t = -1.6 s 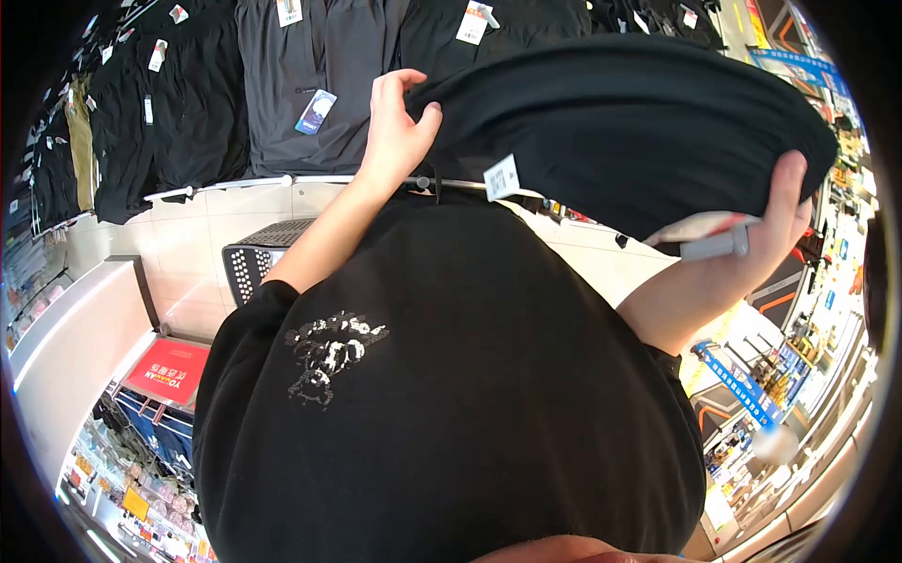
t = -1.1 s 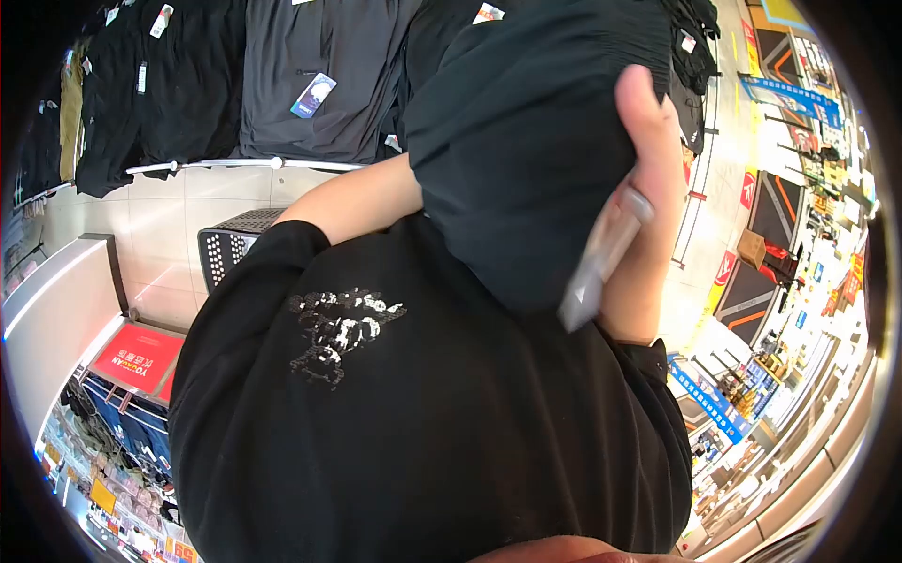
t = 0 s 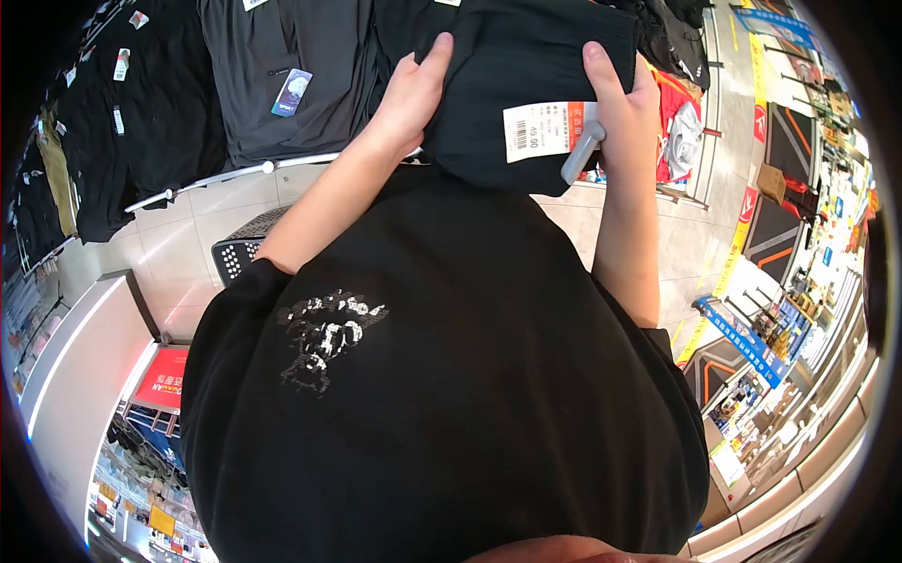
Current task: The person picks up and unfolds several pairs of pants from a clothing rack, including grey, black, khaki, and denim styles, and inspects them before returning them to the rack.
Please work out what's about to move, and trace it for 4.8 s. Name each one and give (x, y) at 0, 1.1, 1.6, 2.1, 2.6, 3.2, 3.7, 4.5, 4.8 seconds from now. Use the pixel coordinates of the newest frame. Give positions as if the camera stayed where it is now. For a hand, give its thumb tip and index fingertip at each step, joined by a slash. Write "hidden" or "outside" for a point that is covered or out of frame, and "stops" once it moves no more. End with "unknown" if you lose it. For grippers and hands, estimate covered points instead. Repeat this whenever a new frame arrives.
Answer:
black shorts: (521, 87) (602, 98) (519, 99) (558, 94) (464, 82) (461, 64) (449, 69) stops
grey shorts: (289, 73) (289, 73) (289, 73) (289, 73) (289, 73) (289, 73) (289, 73) (298, 48) (295, 48)
shopping basket with red handle: (247, 251) (247, 251) (247, 251) (247, 251) (247, 251) (247, 251) (247, 251) (121, 308) (129, 278)
left hand: (447, 37)/(465, 51) (537, 19)/(534, 17) (399, 8)/(425, 56) (510, 50)/(495, 2) (449, 89)/(447, 74) (405, 147)/(403, 137) (313, 292)/(293, 298) (220, 293)/(223, 309) (208, 294)/(211, 305)
right hand: (591, 45)/(586, 39) (716, 189)/(678, 53) (670, 86)/(662, 106) (640, 101)/(662, 61) (482, 84)/(489, 64) (446, 140)/(443, 126) (442, 135)/(441, 125) outside outside

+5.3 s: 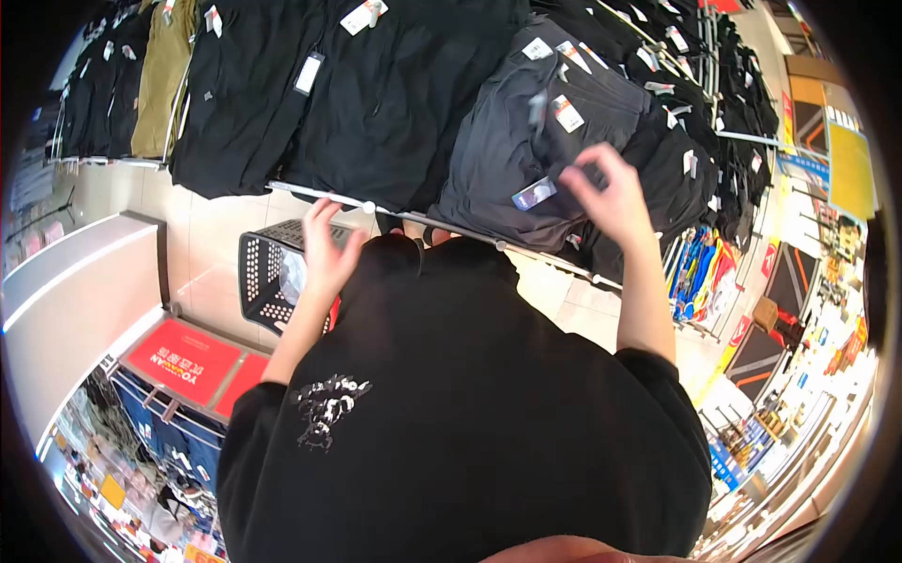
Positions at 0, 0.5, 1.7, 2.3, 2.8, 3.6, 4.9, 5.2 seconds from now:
grey shorts: (528, 162) (552, 276) (591, 306) (634, 433) (608, 246) (633, 265) (601, 263) (542, 257)
left hand: (362, 231)/(342, 205) (461, 263)/(481, 233) (483, 234)/(497, 224) (726, 390)/(746, 338) (685, 198)/(668, 163) (557, 243)/(567, 224) (519, 257)/(571, 179) (562, 245)/(577, 229)
right hand: (569, 175)/(582, 166) (621, 277)/(625, 286) (720, 358)/(714, 361) (767, 431)/(763, 390) (658, 266)/(656, 190) (655, 275)/(684, 255) (630, 301)/(648, 261) (557, 278)/(613, 199)

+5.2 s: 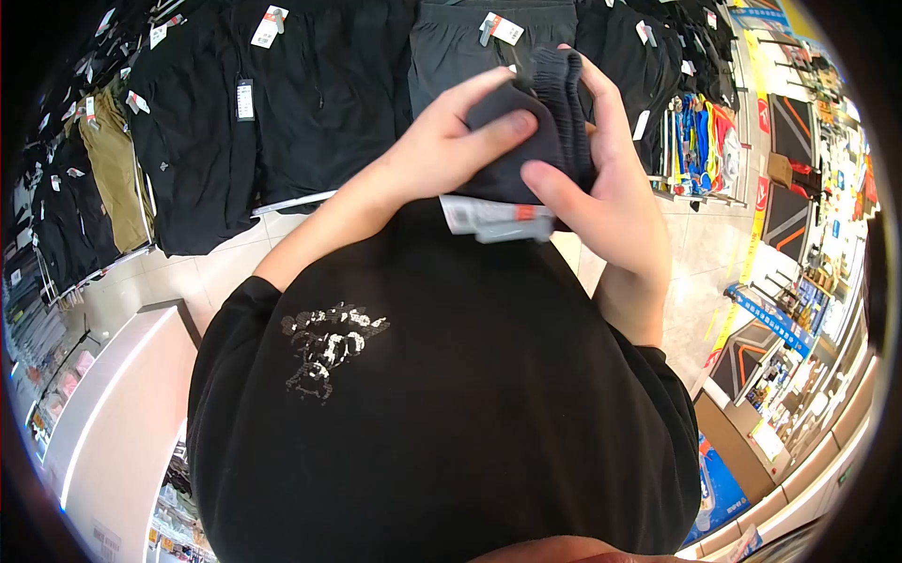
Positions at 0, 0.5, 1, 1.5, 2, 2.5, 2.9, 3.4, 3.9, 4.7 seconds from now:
grey shorts: (519, 148) (540, 139) (516, 138) (514, 117) (517, 135) (502, 133) (507, 143) (624, 258) (573, 142) (625, 153)
left hand: (530, 124)/(542, 106) (415, 59)/(460, 85) (219, 100)/(270, 91) (157, 86)/(226, 59) (409, 91)/(398, 106) (257, 84)/(290, 118) (224, 105)/(268, 119) (597, 149)/(623, 81) (623, 54)/(588, 7) (515, 158)/(516, 146)
right hand: (541, 159)/(563, 62) (633, 107)/(626, 91) (757, 209)/(735, 183) (772, 206)/(739, 184) (668, 128)/(642, 118) (710, 159)/(691, 148) (754, 195)/(729, 178) (812, 252)/(810, 149) (573, 100)/(568, 64) (720, 117)/(717, 84)

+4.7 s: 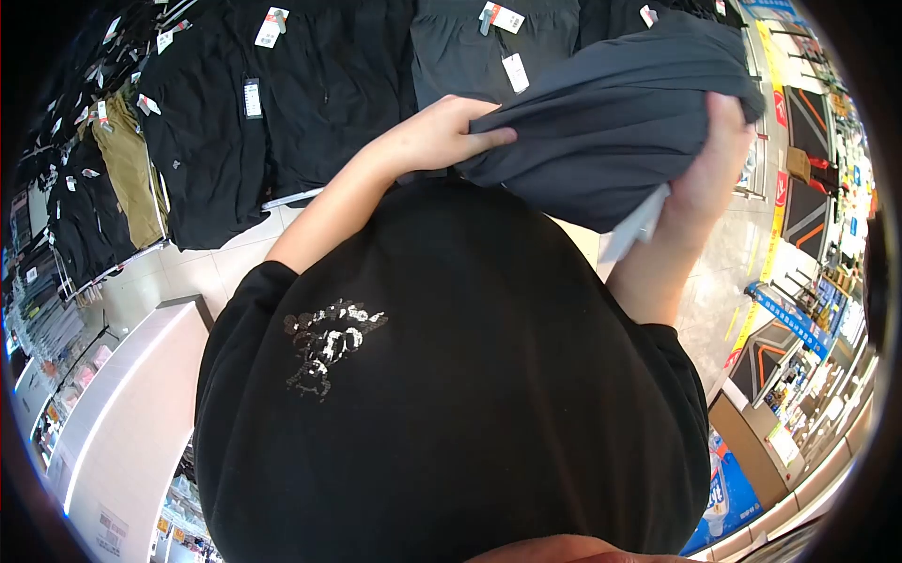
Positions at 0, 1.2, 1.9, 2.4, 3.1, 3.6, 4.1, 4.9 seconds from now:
grey shorts: (620, 127) (673, 199) (568, 115) (534, 97) (497, 198) (509, 159) (578, 135) (524, 64)
left hand: (509, 141)/(511, 129) (438, 141)/(447, 118) (545, 86)/(540, 66) (496, 40)/outside (524, 95)/(560, 100) (421, 71)/(421, 70) (430, 100)/(379, 83) outside
right hand: (715, 78)/(711, 47) (807, 224)/(840, 219) (579, 159)/(594, 81) (567, 128)/(595, 81) (533, 146)/(526, 74) (676, 143)/(655, 148) (776, 181)/(766, 175) outside

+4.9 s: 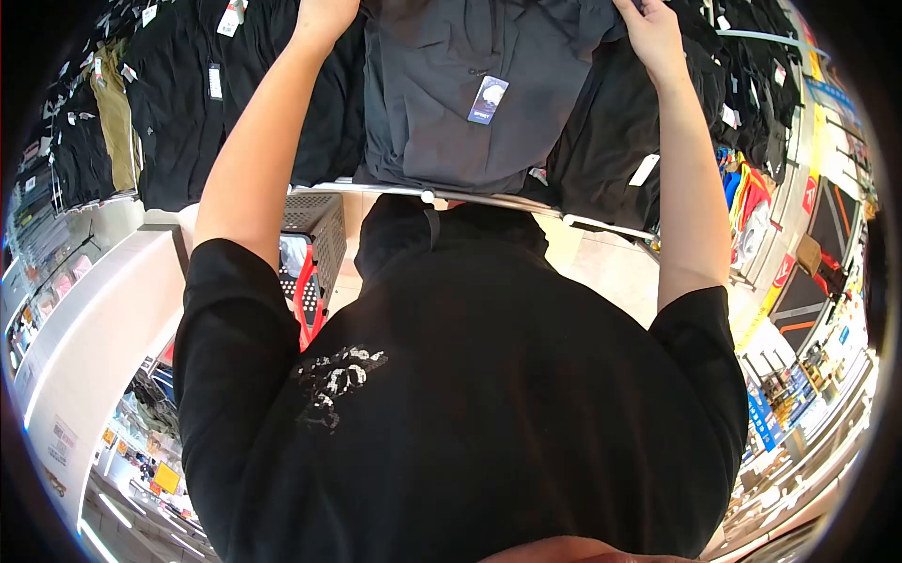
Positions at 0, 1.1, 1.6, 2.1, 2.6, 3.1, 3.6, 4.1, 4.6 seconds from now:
grey shorts: (476, 87) (494, 384) (490, 246) (449, 175) (444, 119) (332, 96) stops
black shorts: (324, 113) (324, 113) (324, 113) (324, 113) (324, 113) (324, 113) (283, 83) (114, 165) (101, 238)
shopping basket with red handle: (307, 253) (307, 253) (307, 253) (307, 253) (307, 253) (251, 268) (192, 265) (143, 269) (143, 269)
left hand: outside (664, 74)/(656, 32) outside (433, 223)/(439, 169) (344, 174)/(329, 154) (306, 294)/(301, 302) (231, 266)/(236, 280) (179, 214)/(146, 205) (171, 214)/(175, 191)
right hand: outside (771, 119)/(768, 35) (563, 171)/outside (539, 203)/(506, 188) (468, 124)/(471, 78) (380, 116)/(380, 89) (340, 0)/outside (183, 163)/(167, 165) (106, 246)/(91, 211)

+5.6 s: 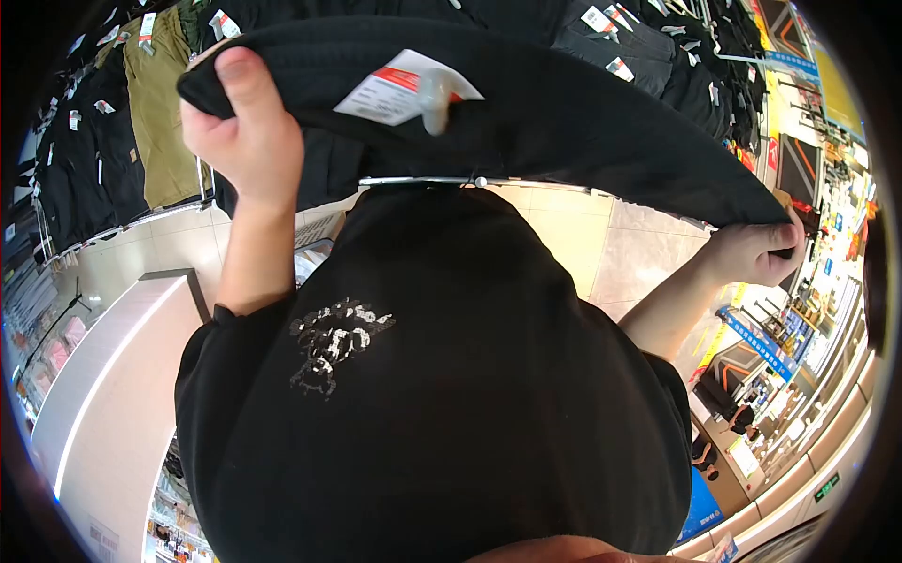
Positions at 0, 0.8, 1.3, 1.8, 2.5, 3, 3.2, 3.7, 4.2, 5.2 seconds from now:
black shorts: (514, 110) (552, 129) (513, 138) (615, 117) (638, 171) (604, 193) (596, 221) (566, 227) (565, 242) (593, 214)
left hand: (234, 52)/(264, 51) (171, 59)/outside (576, 12)/(580, 26) (545, 169)/(553, 87) (481, 159)/(484, 143) (485, 170)/(513, 134) (432, 205)/(516, 164) (524, 215)/(553, 170) (509, 215)/(549, 156) (542, 172)/(550, 154)
right hand: (798, 235)/(781, 209) (726, 432)/(728, 386) (612, 29)/(620, 3) (660, 110)/(653, 21) (778, 225)/(768, 172) (725, 199)/(704, 129) (678, 218)/(630, 133) (617, 234)/(570, 159) (618, 255)/(589, 179) (697, 247)/(664, 150)

